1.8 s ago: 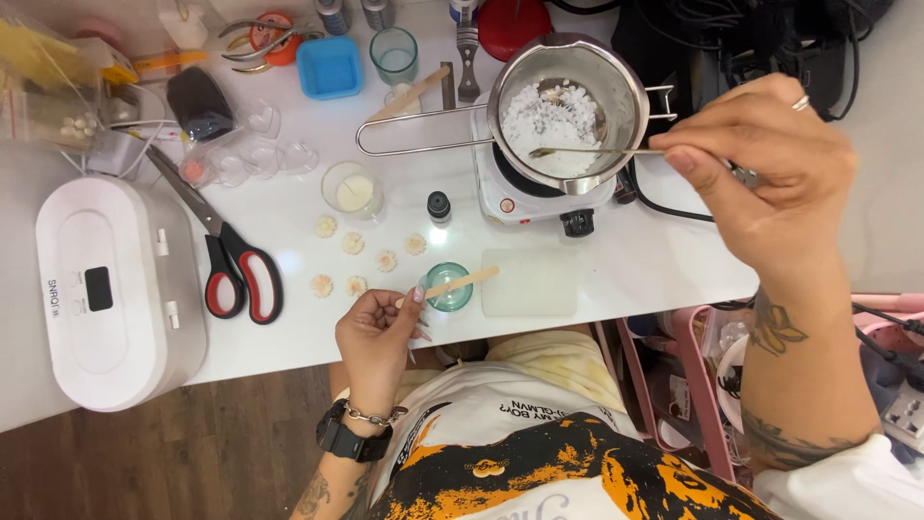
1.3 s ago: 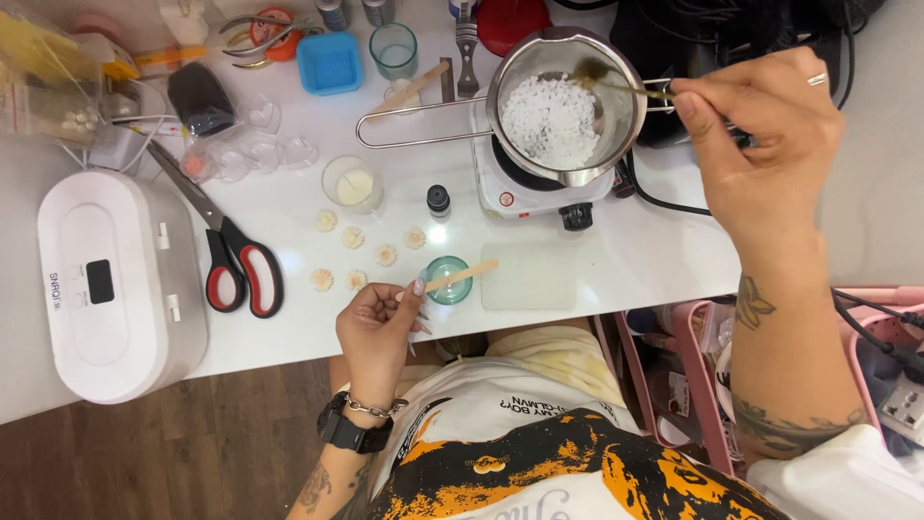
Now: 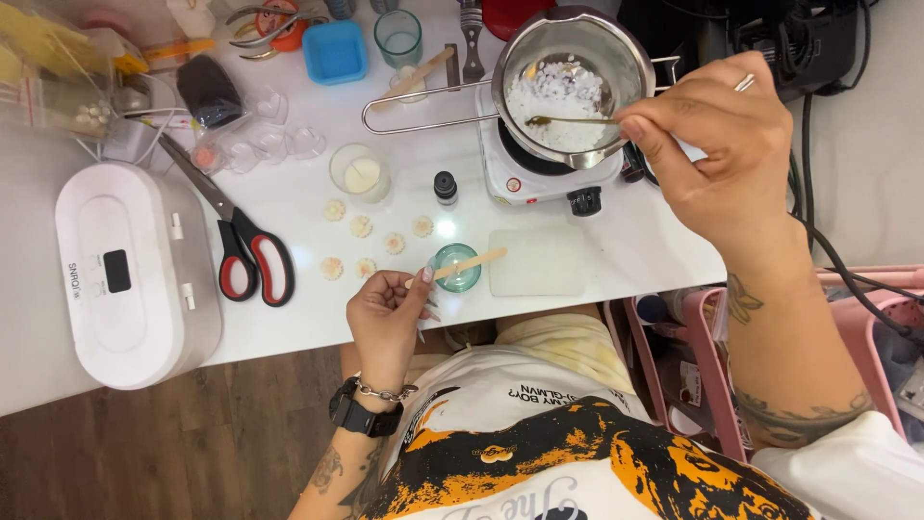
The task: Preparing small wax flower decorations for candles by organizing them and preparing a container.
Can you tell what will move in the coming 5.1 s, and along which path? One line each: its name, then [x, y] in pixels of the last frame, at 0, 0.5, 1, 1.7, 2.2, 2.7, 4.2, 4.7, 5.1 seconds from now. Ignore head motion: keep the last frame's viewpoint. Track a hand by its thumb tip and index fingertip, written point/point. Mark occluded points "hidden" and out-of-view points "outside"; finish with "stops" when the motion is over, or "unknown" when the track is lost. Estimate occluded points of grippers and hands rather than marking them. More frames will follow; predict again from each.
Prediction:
long gold metal spoon: [618, 121] [634, 88] [627, 110] [663, 109] [623, 127] [615, 136] [600, 110] [620, 106] [602, 140]
right hand: [628, 123]/[632, 127] [661, 105]/[653, 97] [658, 126]/[644, 117] [690, 125]/[677, 121] [644, 137]/[642, 144] [649, 145]/[635, 145] [622, 116]/[621, 119] [636, 108]/[633, 110] [618, 141]/[622, 149]

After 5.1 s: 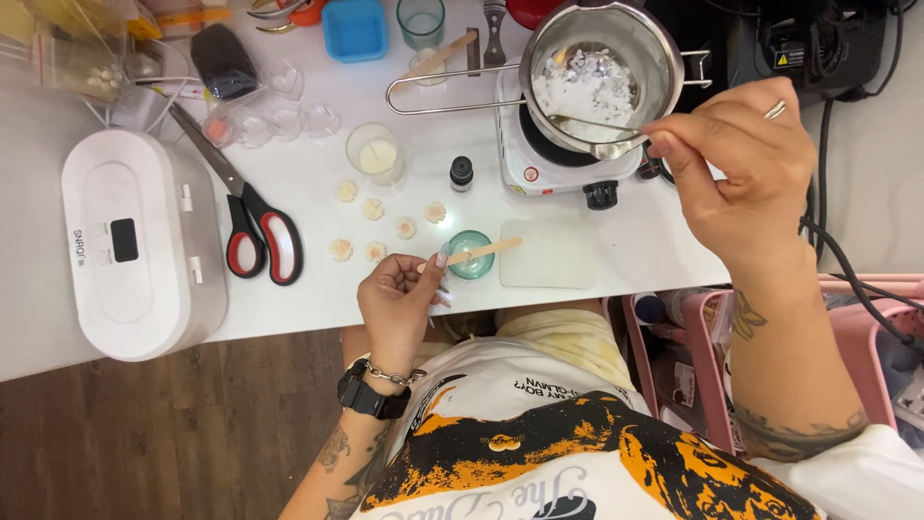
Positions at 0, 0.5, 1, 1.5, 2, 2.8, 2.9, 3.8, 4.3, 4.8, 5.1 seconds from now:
long gold metal spoon: [638, 131] [649, 116] [686, 91] [644, 133] [671, 114] [685, 87] [685, 72] [671, 109] [714, 85] [662, 105] [636, 107]
right hand: [654, 134]/[658, 142] [669, 132]/[666, 127] [720, 130]/[710, 121] [659, 142]/[661, 146] [710, 137]/[697, 131] [712, 109]/[700, 108] [722, 102]/[709, 87] [701, 114]/[702, 121] [750, 109]/[734, 101] [691, 118]/[687, 124] [715, 149]/[707, 126]

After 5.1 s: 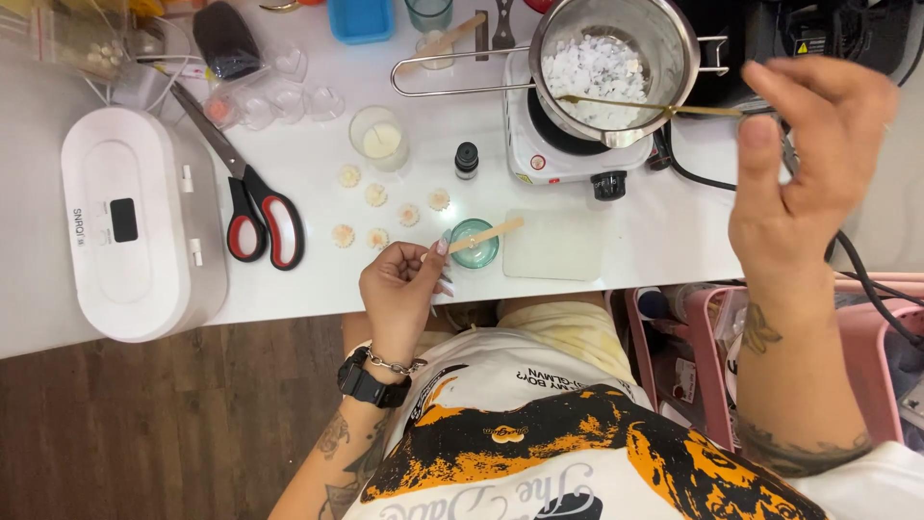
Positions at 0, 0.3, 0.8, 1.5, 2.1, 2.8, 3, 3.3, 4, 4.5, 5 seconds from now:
small cream wax flower: [377, 237] [377, 237] [377, 237] [377, 237] [377, 237] [377, 237] [377, 237] [377, 237] [452, 290] [511, 332] [597, 253]
left hand: [441, 247]/[438, 260] [441, 245]/[440, 258] [435, 242]/[438, 258] [436, 242]/[437, 258] [436, 242]/[437, 258] [437, 242]/[438, 258] [438, 245]/[437, 259] [409, 254]/[411, 259] [377, 247]/[372, 230] [492, 330]/[495, 318] [545, 312]/[557, 276]
right hand: [732, 140]/[724, 116] [626, 257]/[634, 242] [571, 294]/[584, 254] [569, 284]/[576, 260] [492, 278]/[482, 251] [492, 286]/[481, 256] [529, 278]/[513, 265] [575, 276]/[559, 262] [603, 289]/[589, 274] [583, 315]/[577, 290] [590, 269]/[600, 241]

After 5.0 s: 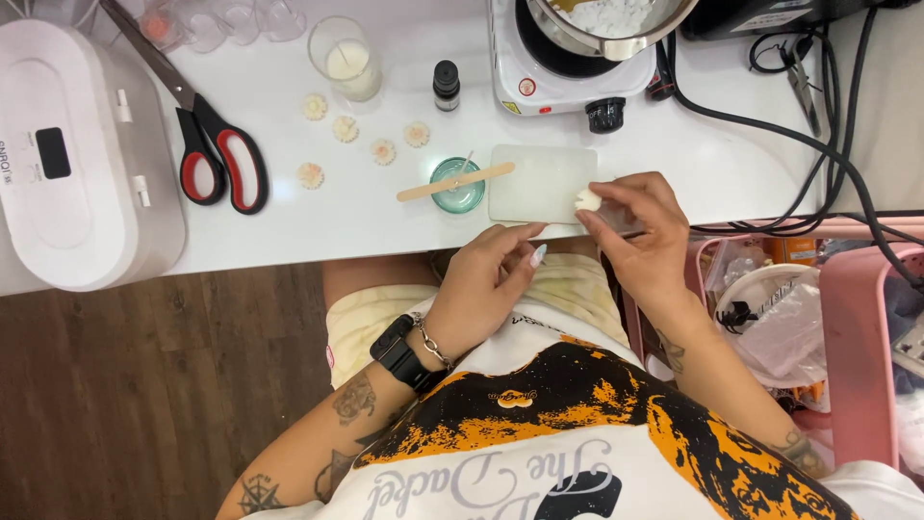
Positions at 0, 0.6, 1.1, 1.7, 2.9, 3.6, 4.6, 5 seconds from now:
small cream wax flower: [588, 201] [581, 200] [575, 205] stops
left hand: [531, 262]/[545, 224] [512, 264]/[527, 217] stops
right hand: [580, 217]/[591, 186] [595, 215]/[579, 188] [583, 223]/[570, 195] [577, 220]/[575, 194] [573, 215]/[568, 192] [590, 224]/[581, 196] [582, 188]/[587, 184] [574, 192]/[578, 182]

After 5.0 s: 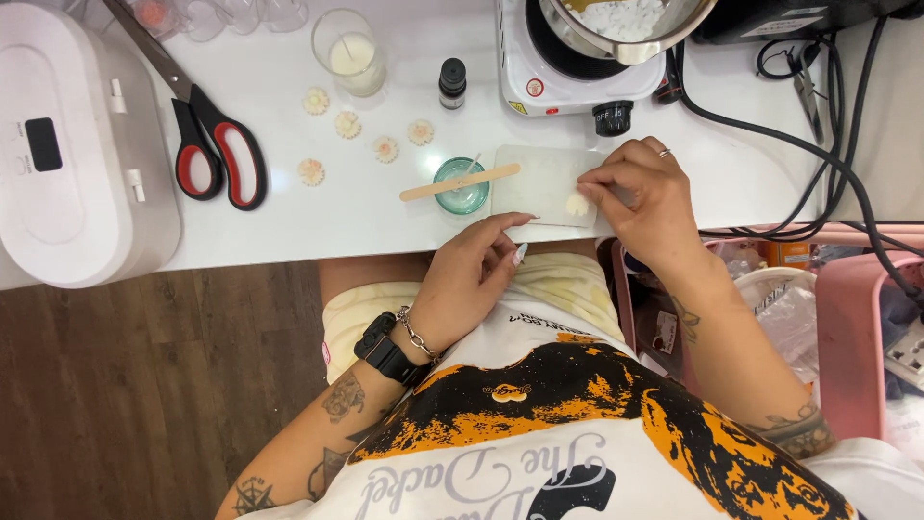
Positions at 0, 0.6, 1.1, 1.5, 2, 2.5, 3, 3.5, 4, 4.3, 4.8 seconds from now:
small cream wax flower: [385, 149] [385, 149] [385, 149] hidden hidden hidden hidden [328, 163] [602, 255] [605, 180] [590, 167]
left hand: [514, 259]/[529, 217] [516, 266]/[531, 223] [366, 238]/[371, 215] [384, 172]/[378, 133] [368, 166]/[370, 133] [364, 168]/[368, 143] [349, 151]/[357, 107] [316, 187]/[303, 156] [576, 252]/[570, 219] [542, 279]/[570, 238] [534, 276]/[559, 239]
right hand: [582, 189]/[586, 179] [722, 95]/[728, 102] outside outside [727, 134]/[723, 95] [675, 160]/[676, 149] [640, 188]/[637, 169] [641, 201]/[637, 179] [603, 269]/[601, 234] [605, 196]/[610, 166] [578, 182]/[608, 157]

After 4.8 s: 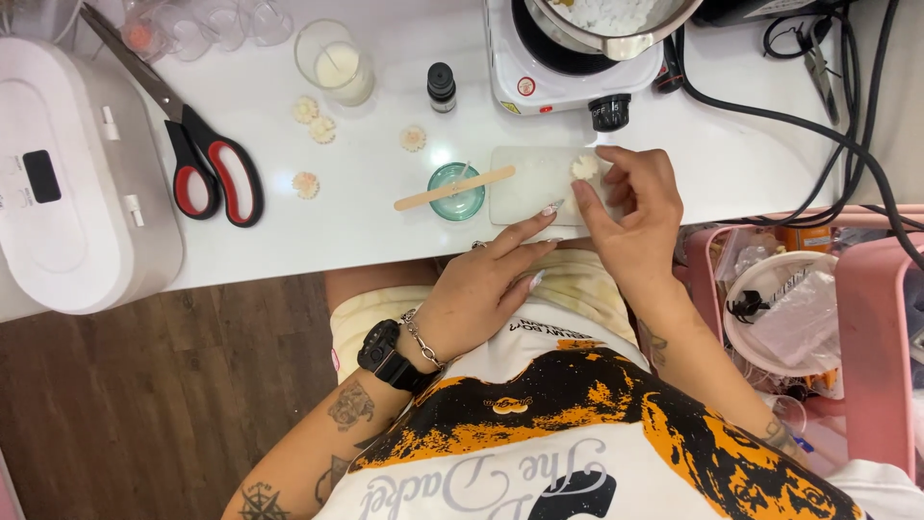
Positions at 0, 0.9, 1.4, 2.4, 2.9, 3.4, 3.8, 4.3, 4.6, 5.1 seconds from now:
small cream wax flower: [306, 185] [306, 185] [306, 185] [306, 185] [306, 185] [306, 185] [308, 181] [533, 258] [548, 256] [554, 192]
left hand: [534, 281]/[557, 243] [530, 282]/[555, 245] [530, 284]/[557, 245] [530, 285]/[554, 248] [527, 298]/[551, 256] [311, 210]/[264, 166] [313, 195]/[297, 177] [516, 250]/[534, 267] [533, 246]/[541, 267] [507, 261]/[517, 243]
right hand: [574, 184]/[602, 157] [582, 193]/[587, 177] [582, 192]/[578, 170] [587, 201]/[584, 165] [587, 199]/[580, 168] [600, 190]/[597, 163] [610, 187]/[601, 169] [557, 272]/[557, 244] [561, 274]/[557, 238] [560, 209]/[557, 190]

